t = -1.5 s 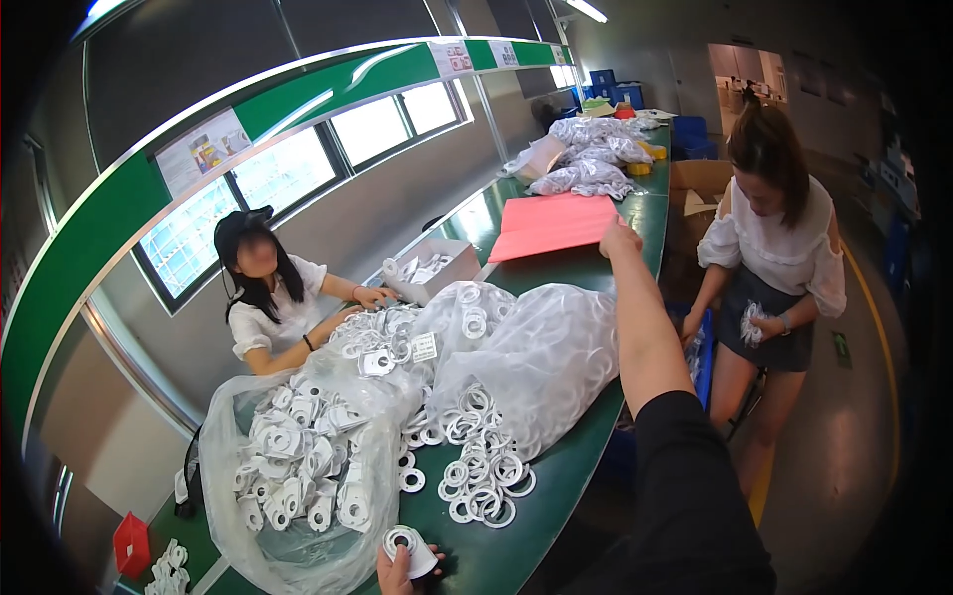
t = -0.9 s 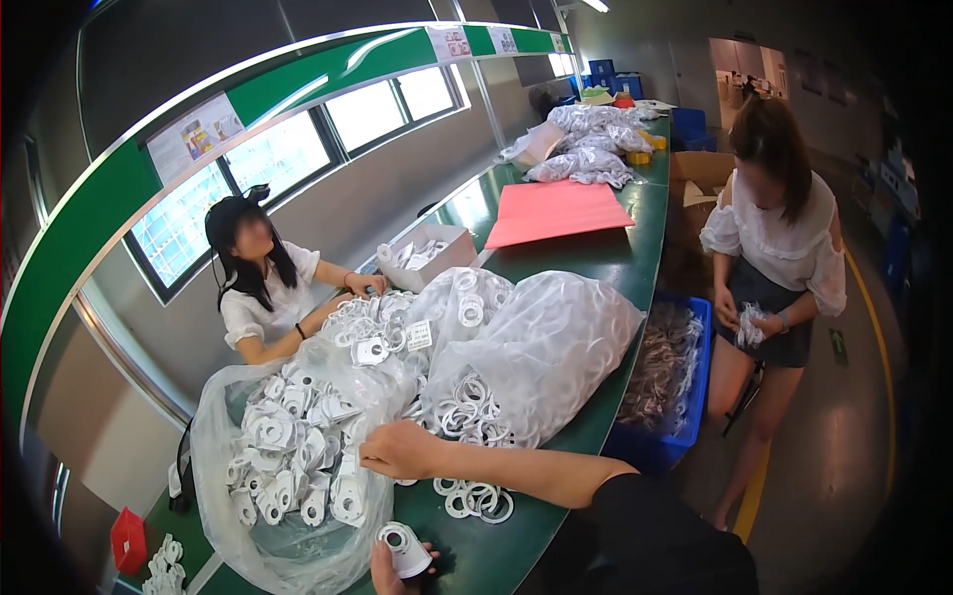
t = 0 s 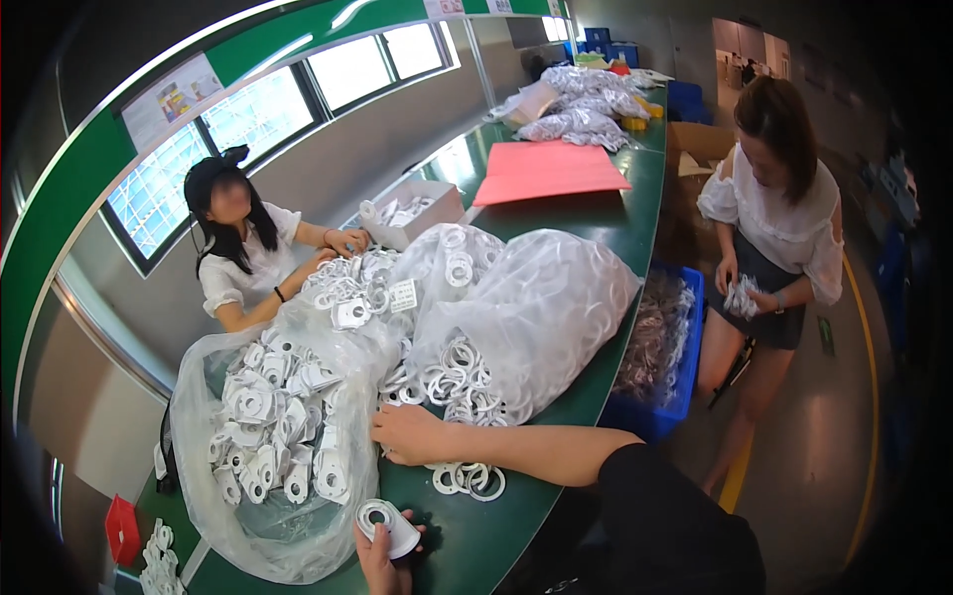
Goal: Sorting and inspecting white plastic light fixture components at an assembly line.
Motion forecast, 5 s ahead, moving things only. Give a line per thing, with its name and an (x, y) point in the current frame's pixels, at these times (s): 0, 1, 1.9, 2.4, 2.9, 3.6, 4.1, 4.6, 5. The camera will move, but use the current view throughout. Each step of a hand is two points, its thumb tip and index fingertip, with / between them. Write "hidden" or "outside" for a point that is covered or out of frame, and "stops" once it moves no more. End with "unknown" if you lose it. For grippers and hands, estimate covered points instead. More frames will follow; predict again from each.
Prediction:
left hand: (386, 528)/(381, 510) (363, 531)/(362, 513) (315, 546)/(293, 531) (298, 545)/(278, 537) (278, 562)/(264, 559) (292, 551)/(289, 546) (305, 554)/(288, 545) (315, 552)/(292, 540) (336, 535)/(319, 523)
right hand: (394, 454)/(383, 439) (388, 484)/(383, 468) (623, 413)/(623, 410) (642, 391)/(651, 383) (671, 396)/(672, 396) (663, 393)/(661, 391) (669, 388)/(658, 380) (678, 384)/(649, 377) (676, 387)/(651, 382)

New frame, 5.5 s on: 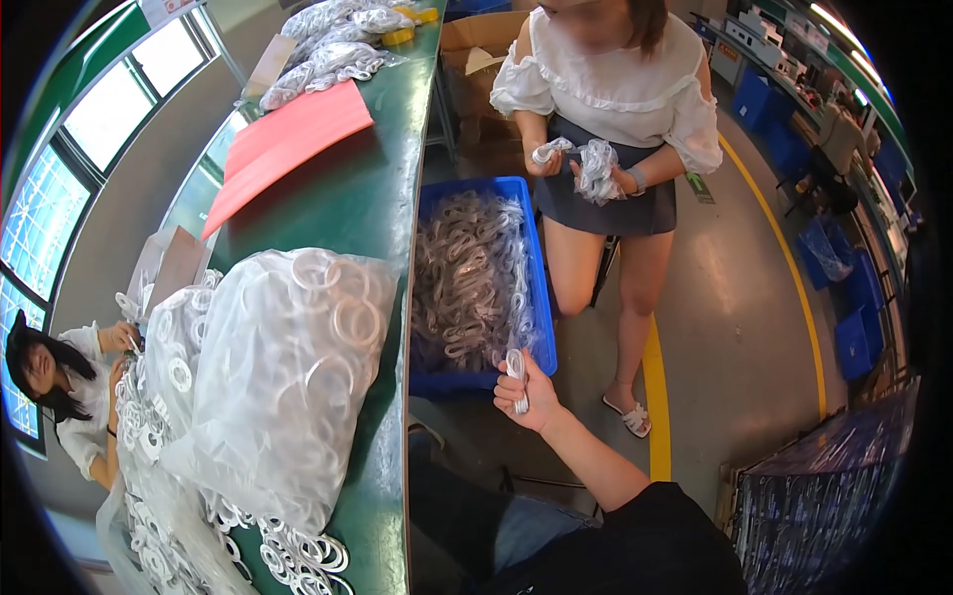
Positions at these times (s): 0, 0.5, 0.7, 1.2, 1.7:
bagged coiled white cable: (517, 379) (512, 385) (504, 390) (496, 377) (496, 372)
right hand: (530, 349)/(507, 368) (518, 354)/(510, 396) (512, 358)/(506, 403) (528, 350)/(484, 358) (530, 349)/(485, 347)

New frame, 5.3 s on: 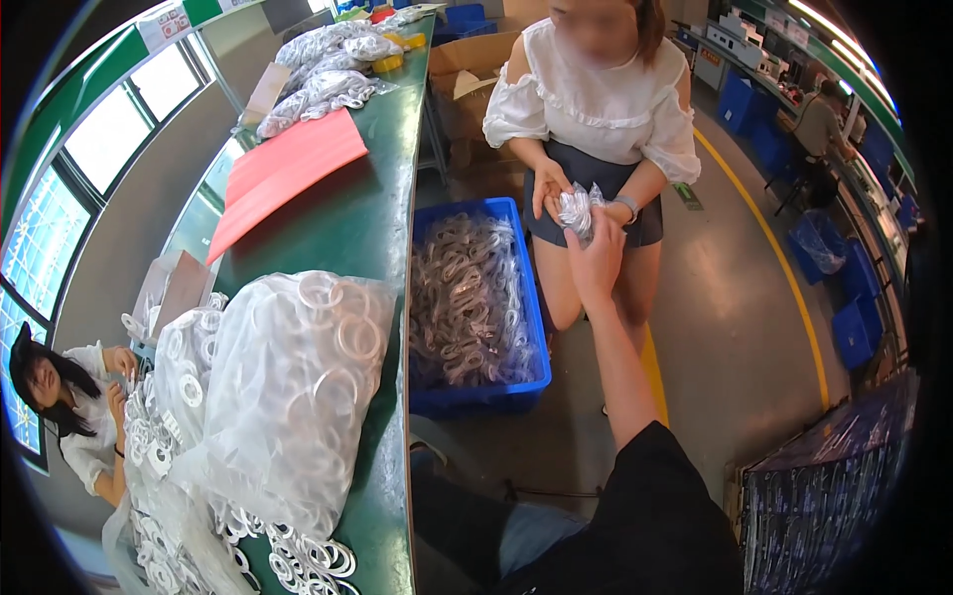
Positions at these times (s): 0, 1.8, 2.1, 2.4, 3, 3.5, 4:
right hand: (578, 231)/(598, 215) (603, 232)/(606, 216) (600, 233)/(605, 214) (594, 267)/(605, 249) (464, 487)/(455, 475) (367, 549)/(352, 546) outside

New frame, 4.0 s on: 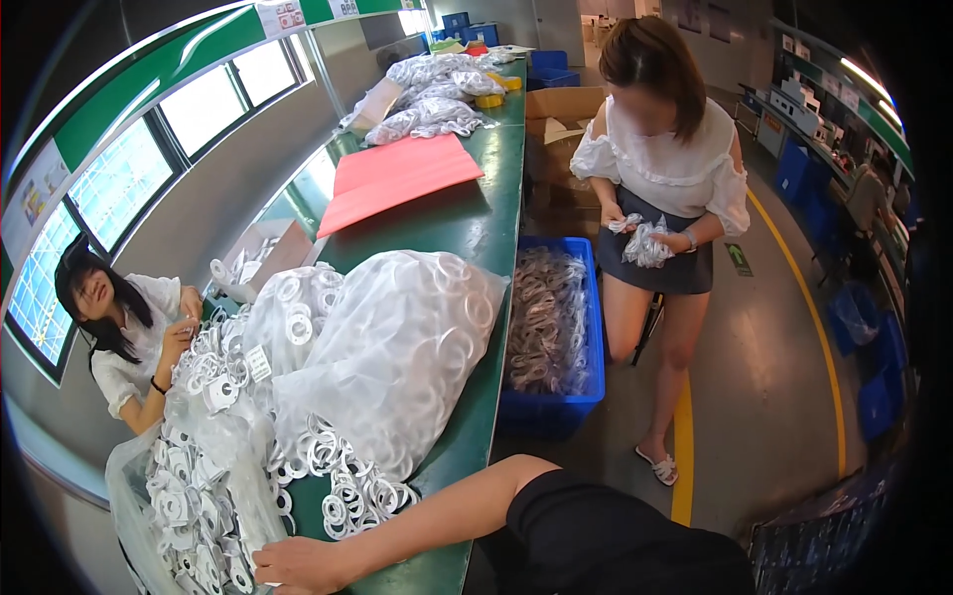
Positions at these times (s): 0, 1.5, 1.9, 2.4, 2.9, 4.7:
left hand: outside/(280, 594) outside outside stops
right hand: outside/(271, 583) outside/(301, 587) outside/(308, 588) stops

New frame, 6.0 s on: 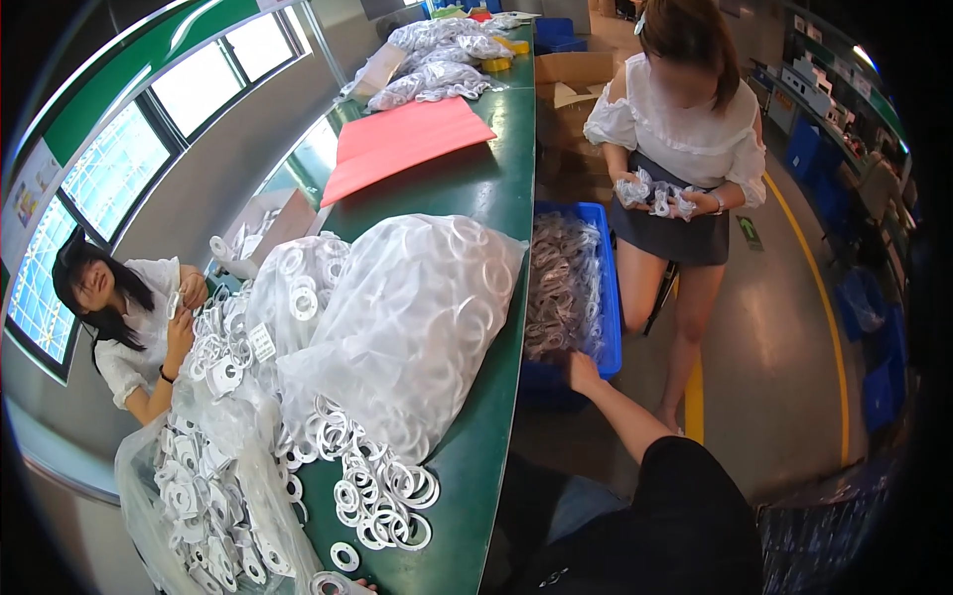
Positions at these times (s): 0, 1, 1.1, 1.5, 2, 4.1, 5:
right hand: (564, 366)/(554, 354) (548, 347)/(548, 335) (552, 333)/(550, 320) (319, 539)/(307, 524) (340, 541)/(325, 523) (583, 304)/(594, 291) (581, 302)/(577, 303)

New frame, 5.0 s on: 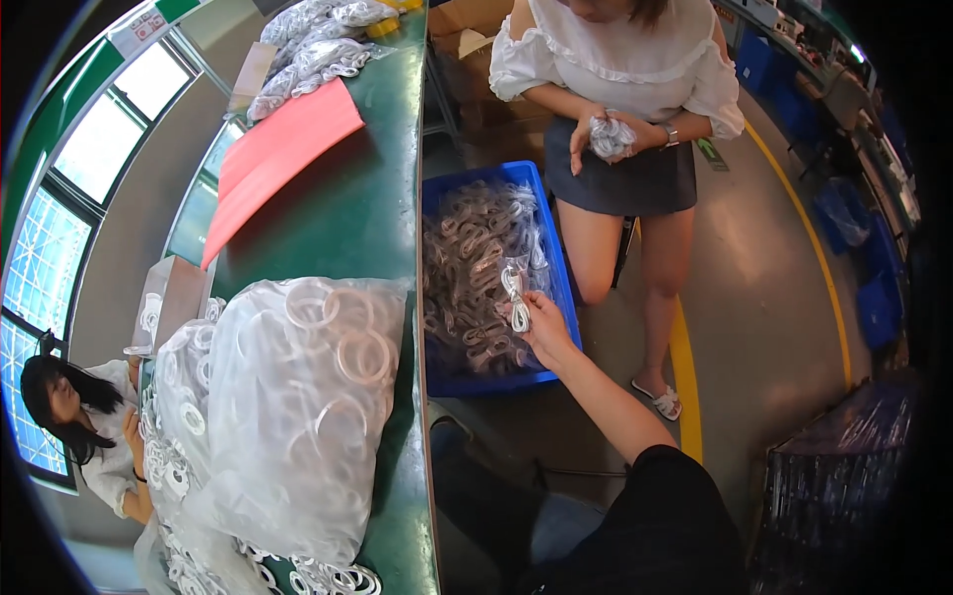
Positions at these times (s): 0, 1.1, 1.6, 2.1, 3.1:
bagged coiled white cable: (515, 297) (588, 208) (594, 167) hidden hidden
right hand: (523, 297)/(519, 298) (584, 211)/(581, 208) (589, 210)/(579, 208) (534, 316)/(540, 314) (477, 354)/(486, 322)

